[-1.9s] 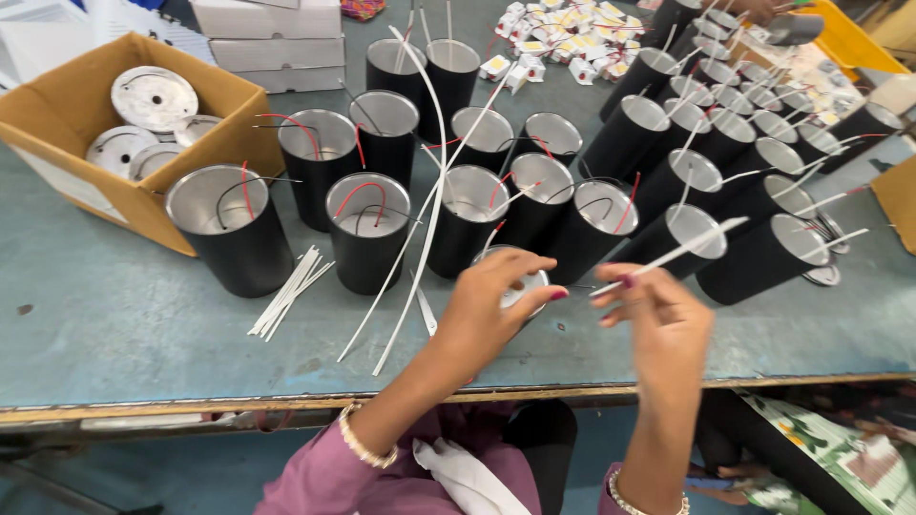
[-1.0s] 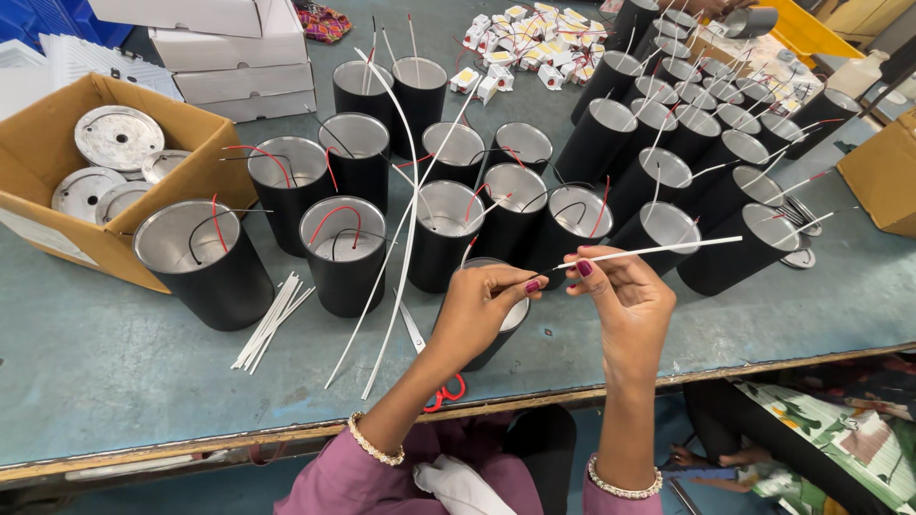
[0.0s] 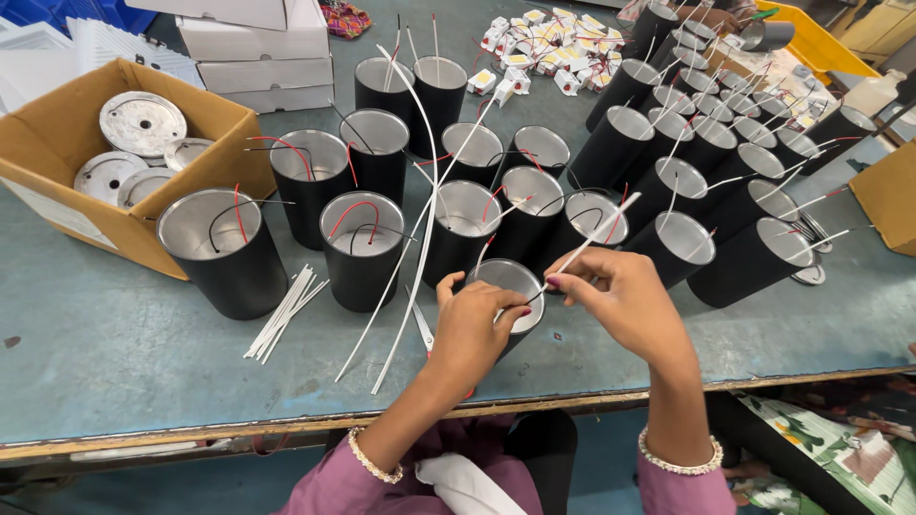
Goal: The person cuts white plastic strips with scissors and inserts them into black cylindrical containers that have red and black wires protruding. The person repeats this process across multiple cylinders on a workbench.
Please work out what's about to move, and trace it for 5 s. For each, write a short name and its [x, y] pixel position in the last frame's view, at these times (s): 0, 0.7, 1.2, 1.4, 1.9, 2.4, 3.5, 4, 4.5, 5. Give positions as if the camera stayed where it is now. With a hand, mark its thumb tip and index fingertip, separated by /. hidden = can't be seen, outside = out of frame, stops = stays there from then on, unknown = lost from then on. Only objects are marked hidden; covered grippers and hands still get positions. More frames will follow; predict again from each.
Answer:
short white plastic sleeve: [591, 240] [548, 261] [533, 282] [536, 282] [537, 289] [536, 280] [530, 277] [545, 322] stops
left hand: [526, 310]/[524, 307] [512, 321]/[500, 314] [505, 315]/[501, 302] [511, 331]/[508, 321] [521, 329]/[517, 316] [498, 303]/[501, 297] [510, 313]/[501, 281] [417, 486]/[391, 458] [391, 398]/[384, 387] [370, 398]/[361, 394]
right hand: [557, 282]/[554, 278] [529, 302]/[527, 301] [520, 312]/[523, 306] [527, 301]/[530, 301] [541, 290]/[535, 287] [538, 288]/[538, 283] [565, 268]/[559, 257] [502, 489]/[525, 468] [546, 425]/[549, 420] [590, 457]/[594, 451]

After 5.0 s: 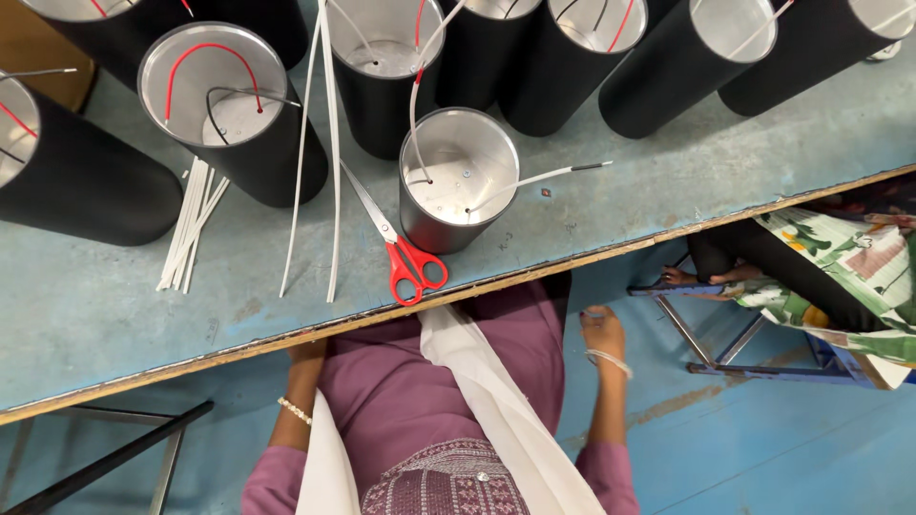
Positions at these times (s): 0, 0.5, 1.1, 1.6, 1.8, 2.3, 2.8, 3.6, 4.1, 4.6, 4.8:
black cylinder with wires: [455, 182] [455, 182] [794, 170] [792, 84] stops
black cylinder with wires: [568, 61] [568, 61] [568, 61] [568, 61] [568, 61] [566, 76] [497, 196] [510, 200] stops
short white plastic sleeve: hidden hidden hidden hidden hidden hidden hidden [440, 256] [783, 187] [733, 88] outside
short white plastic sleeve: hidden hidden hidden hidden hidden hidden hidden [450, 248] [552, 153] [477, 105] [493, 124]
left hand: [333, 293]/[323, 290] [378, 316]/[375, 310] [541, 359]/[525, 326] [610, 331]/[618, 305] [607, 346]/[592, 345] [487, 382]/[501, 382] [173, 242]/[162, 239] [423, 282]/[430, 265] [527, 186]/[549, 141] [532, 130]/[528, 123] [526, 136]/[537, 111]
right hand: [580, 312]/[585, 305] [442, 243]/[504, 159] [769, 166]/[843, 190] [776, 121]/[912, 72] [664, 151]/[709, 120] [562, 84]/[616, 81] [504, 239]/[552, 213] [443, 286]/[432, 259] [710, 187]/[726, 149] [632, 106]/[641, 79] [620, 57]/[637, 30]

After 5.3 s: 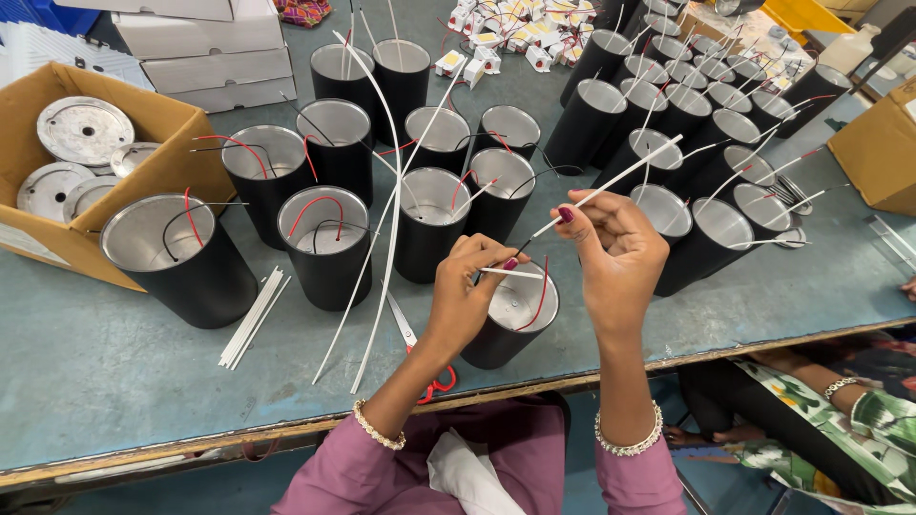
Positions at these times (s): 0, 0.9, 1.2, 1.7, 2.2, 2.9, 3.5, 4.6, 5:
short white plastic sleeve: [607, 186] [571, 230] [546, 254] [531, 261] [487, 269] [473, 271] stops
short white plastic sleeve: [497, 272] [497, 269] [493, 270] [491, 273] [399, 241] [425, 288] [420, 263] [417, 260] [420, 255]
left hand: [510, 270]/[524, 256] [514, 278]/[519, 256] [501, 284]/[500, 267] [500, 286]/[497, 274] [424, 226]/[456, 232] [487, 291]/[506, 282] [484, 277]/[488, 267] stops
right hand: [567, 209]/[573, 195] [545, 252]/[534, 241] [539, 258]/[528, 248] [533, 272]/[526, 258] [497, 284]/[490, 280] [554, 261]/[587, 228] [518, 287]/[512, 267] [510, 292]/[500, 281] [506, 296]/[499, 282]

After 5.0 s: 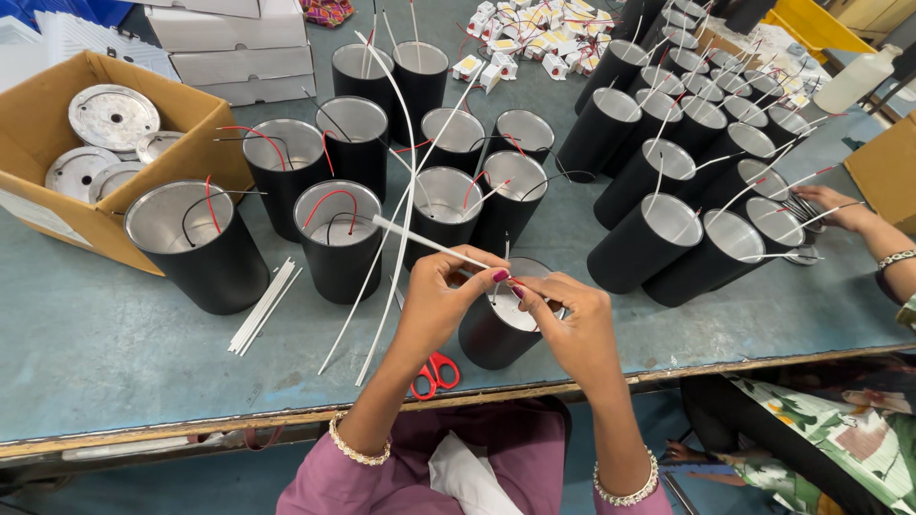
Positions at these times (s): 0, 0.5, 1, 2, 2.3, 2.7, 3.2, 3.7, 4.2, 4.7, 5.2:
short white plastic sleeve: [439, 248] [519, 236] [565, 220] [589, 265] [552, 281] [530, 288] [548, 266] [537, 274] [546, 259] [567, 262] [569, 271]
left hand: [501, 274]/[504, 266] [553, 270]/[545, 262] [569, 273]/[560, 266] [539, 305]/[540, 302] [540, 303]/[536, 300] [513, 310]/[505, 298] [483, 301]/[486, 284] [511, 294]/[516, 275] [516, 300]/[524, 279] [545, 299]/[545, 286] [559, 302]/[553, 288]
right hand: [522, 292]/[515, 278] [572, 274]/[562, 245] [566, 265]/[573, 250] [567, 291]/[564, 289] [549, 303]/[552, 298] [531, 305]/[529, 299] [536, 288]/[534, 282] [532, 285]/[535, 281] [540, 272]/[535, 263] [553, 263]/[569, 273] [588, 264]/[582, 257]

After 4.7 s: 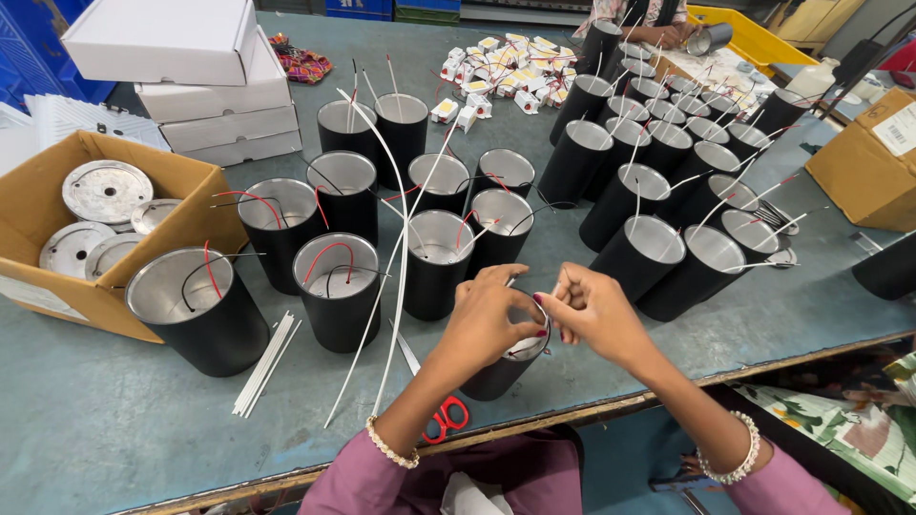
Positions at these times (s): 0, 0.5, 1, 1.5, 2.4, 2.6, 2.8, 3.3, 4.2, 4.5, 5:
black cylinder with wires: [502, 349] [502, 349] [502, 349] [488, 346] [662, 285] [652, 264] [652, 250] stops
black cylinder with wires: [339, 290] [339, 290] [339, 290] [339, 290] [420, 328] [491, 339] [508, 341] stops
short white plastic sleeve: [550, 303] [553, 313] [527, 311] [735, 254] [735, 254] [735, 254] [735, 254] hidden hidden hidden hidden
short white plastic sleeve: hidden hidden hidden hidden hidden hidden hidden hidden hidden [455, 355] [678, 355]
short white plastic sleeve: hidden hidden hidden hidden hidden hidden hidden hidden hidden [451, 354] [522, 310]
left hand: [537, 333]/[535, 321] [551, 336]/[544, 322] [529, 324]/[523, 316] [342, 315]/[309, 284] [414, 395]/[394, 368] [484, 384]/[466, 361] [512, 380]/[495, 356] [321, 351]/[306, 341] [267, 373]/[257, 374] [437, 392]/[439, 385] [522, 342]/[519, 324]
right hand: [541, 298]/[557, 306] [574, 297]/[567, 290] [564, 296]/[563, 292] [506, 380]/[530, 345] [659, 296]/[702, 281] [649, 276]/[709, 249] [626, 276]/[694, 245] [664, 357]/[673, 338] [703, 381]/[701, 353] [543, 436]/[535, 403] [672, 361]/[669, 353]

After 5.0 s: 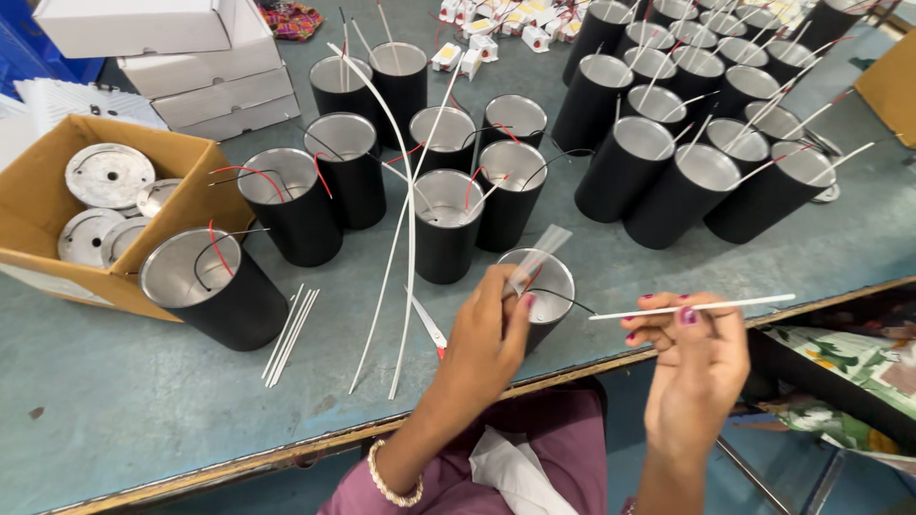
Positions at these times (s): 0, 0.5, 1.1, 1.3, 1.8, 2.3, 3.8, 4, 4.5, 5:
short white plastic sleeve: [693, 308] [705, 309] [692, 254] [683, 242] [669, 257] [638, 248] [557, 230] [547, 228] [556, 220] [556, 227]
short white plastic sleeve: [524, 269] [548, 285] [527, 272] [528, 271] [529, 271] [532, 282] [512, 286] [512, 288] [520, 276] [539, 272]
left hand: [525, 302]/[521, 284] [543, 294]/[551, 280] [543, 285]/[547, 274] [542, 287]/[551, 275] [541, 286]/[548, 275] [530, 294]/[530, 272] [506, 299]/[497, 286] [500, 298]/[495, 290] [501, 298]/[503, 287] [519, 288]/[512, 276]
right hand: [687, 314]/[683, 306] [665, 304]/[671, 291] [640, 261]/[654, 247] [633, 253]/[644, 237] [624, 262]/[619, 246] [595, 264]/[587, 251] [538, 264]/[526, 269] [533, 266]/[524, 268] [535, 259]/[527, 264] [543, 268]/[535, 273]

